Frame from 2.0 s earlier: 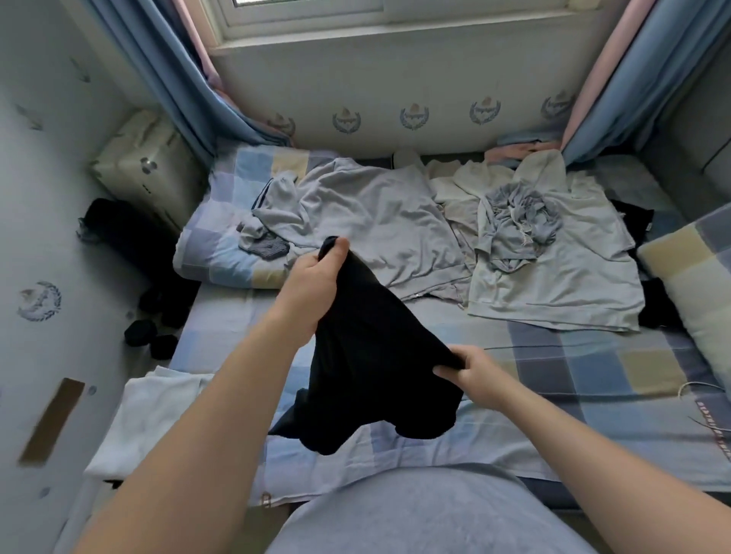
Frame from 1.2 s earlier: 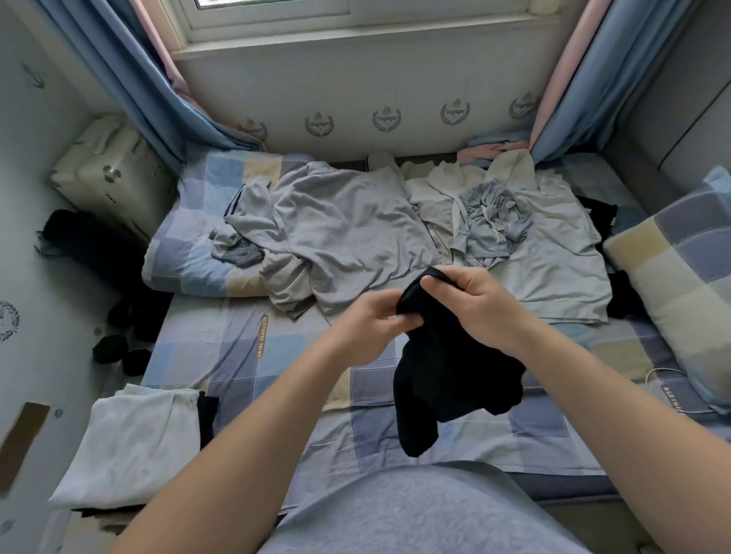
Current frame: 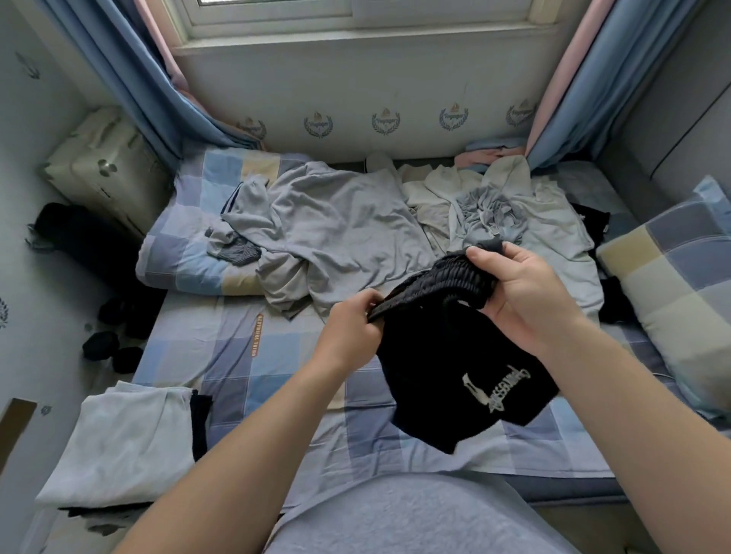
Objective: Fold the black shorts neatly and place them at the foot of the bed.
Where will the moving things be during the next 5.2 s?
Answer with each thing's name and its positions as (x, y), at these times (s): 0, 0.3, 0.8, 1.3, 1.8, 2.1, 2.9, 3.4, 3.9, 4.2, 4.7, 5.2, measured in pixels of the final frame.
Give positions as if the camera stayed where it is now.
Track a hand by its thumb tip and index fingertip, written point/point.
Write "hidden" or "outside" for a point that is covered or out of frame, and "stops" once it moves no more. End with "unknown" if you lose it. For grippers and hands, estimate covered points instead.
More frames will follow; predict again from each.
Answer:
black shorts with white drawstring: (457, 354) (426, 337) (345, 357) (392, 365) (372, 352) (369, 344) (349, 400) (340, 402) (354, 407) (361, 410) (364, 415) (318, 407)
left hand: (378, 317)/(391, 313) (348, 300)/(359, 291) (366, 280)/(378, 265) (280, 311)/(277, 322) (290, 364)/(302, 340) (278, 307)/(277, 301) (277, 363)/(277, 365) (298, 334)/(295, 340) (336, 346)/(332, 333) (388, 346)/(388, 330) (389, 334)/(382, 341) (307, 347)/(308, 343)
right hand: (466, 252)/(468, 249) (511, 278)/(505, 275) (379, 337)/(380, 336) (461, 306)/(448, 302) (449, 334)/(435, 294) (460, 311)/(426, 277) (418, 349)/(429, 360) (384, 328)/(387, 333) (390, 354)/(399, 352) (407, 406)/(416, 399) (422, 431)/(423, 435) (307, 454)/(316, 459)

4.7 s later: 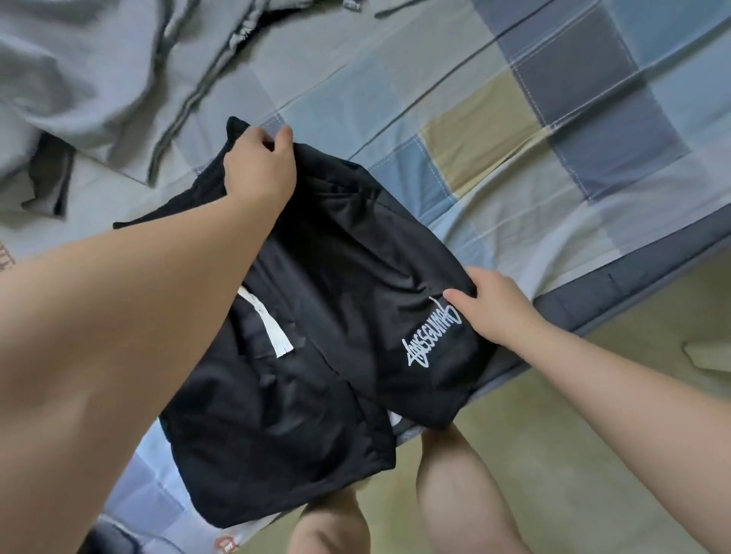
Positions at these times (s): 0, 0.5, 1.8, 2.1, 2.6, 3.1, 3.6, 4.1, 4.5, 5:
black shorts with white drawstring: (326, 326) (212, 395) (228, 353) (239, 409) (133, 462) (188, 364) (203, 357) outside outside outside
left hand: (280, 127)/(275, 153) (94, 277)/(88, 264) (234, 483)/(232, 474) outside/(234, 552) (66, 553)/(76, 546) (124, 406)/(96, 413) (157, 384)/(164, 389) outside outside outside
right hand: (445, 287)/(449, 290) (242, 518)/(266, 523) (321, 445)/(334, 417) (351, 509)/(364, 494) (224, 437)/(226, 449) (227, 331)/(278, 288) (217, 361)/(255, 333) (179, 526)/(221, 478) outside outside

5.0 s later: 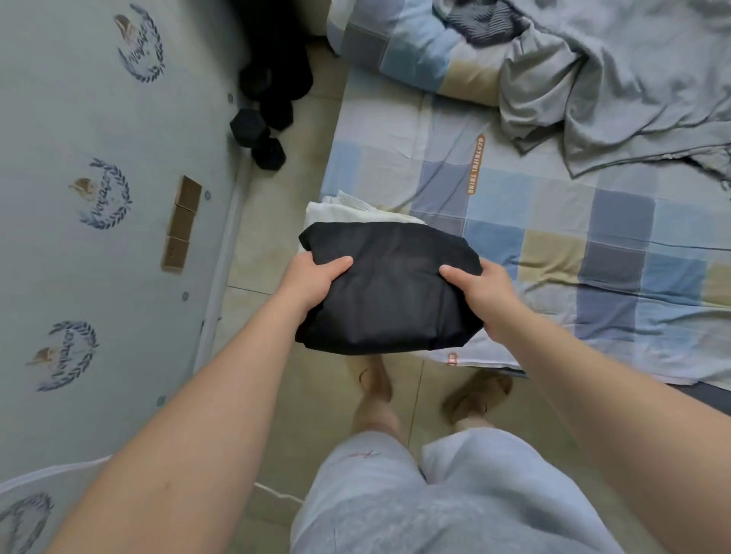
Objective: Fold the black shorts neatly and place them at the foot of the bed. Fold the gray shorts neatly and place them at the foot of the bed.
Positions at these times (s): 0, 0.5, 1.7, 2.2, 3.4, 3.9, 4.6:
black shorts with white drawstring: (388, 286) (346, 262) stops
left hand: (356, 255)/(343, 257) (312, 243)/(301, 216) (379, 273)/(367, 243) (665, 259)/(649, 208) outside outside outside
right hand: (441, 266)/(447, 263) (372, 287)/(394, 249) (438, 283)/(455, 241) outside outside outside outside

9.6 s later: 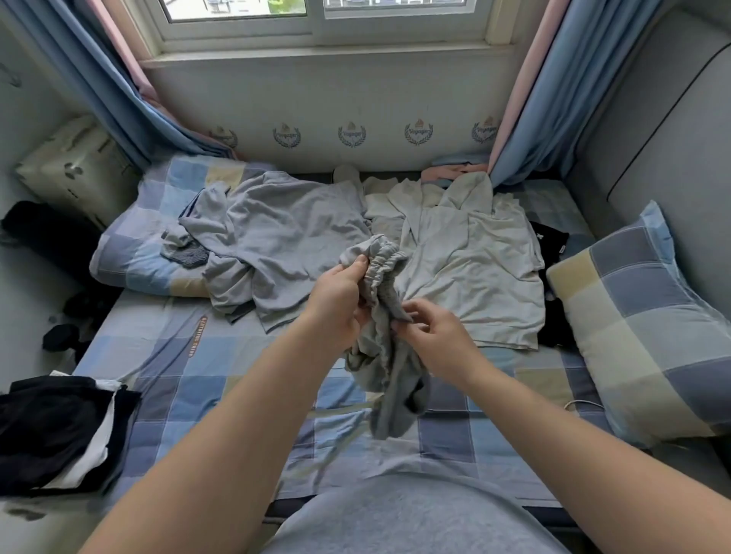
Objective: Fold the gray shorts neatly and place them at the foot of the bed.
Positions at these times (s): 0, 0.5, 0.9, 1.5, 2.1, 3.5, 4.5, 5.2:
gray shorts with cream drawstring: (386, 337) (419, 362) (420, 360) (384, 334) (369, 374) (326, 373) (335, 396) (353, 399)
left hand: (363, 260)/(378, 262) (388, 327)/(377, 269) (340, 296)/(359, 290) (233, 344)/(240, 347) (234, 347)/(242, 345) (209, 327)/(207, 344) (271, 333)/(266, 334) (387, 332)/(384, 323)
right hand: (391, 321)/(391, 320) (411, 281)/(411, 290) (448, 285)/(459, 281) (521, 287)/(500, 287) (521, 301)/(505, 290) (446, 298)/(443, 298) (377, 320)/(383, 317) (394, 391)/(403, 387)

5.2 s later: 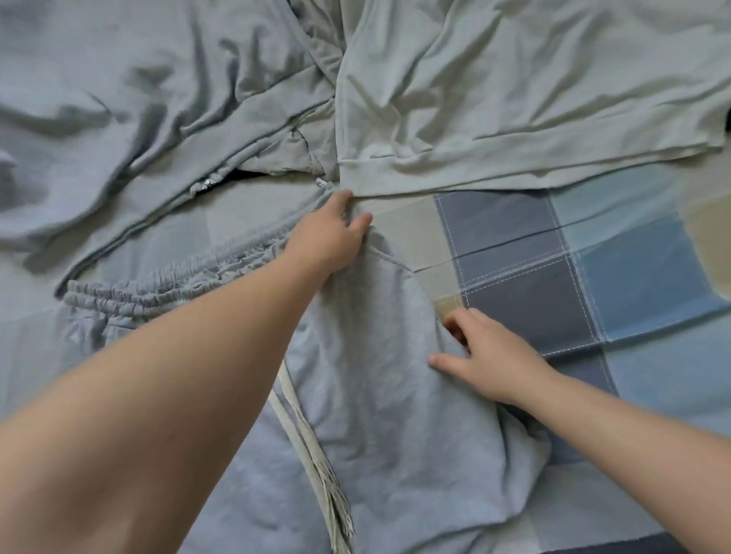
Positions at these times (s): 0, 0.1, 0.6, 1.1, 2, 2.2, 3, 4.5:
gray shorts with cream drawstring: (331, 400) (333, 404) (327, 426) (252, 518) (58, 526) (58, 526) (129, 526) outside
left hand: (367, 210)/(351, 188) (374, 210)/(353, 199) (359, 213)/(343, 215) (229, 225)/(206, 242) (51, 381)/(35, 346) (70, 466)/(58, 436) outside outside
right hand: (425, 358)/(441, 333) (431, 374)/(453, 351) (490, 420)/(504, 400) outside outside (120, 548)/(128, 484) outside outside

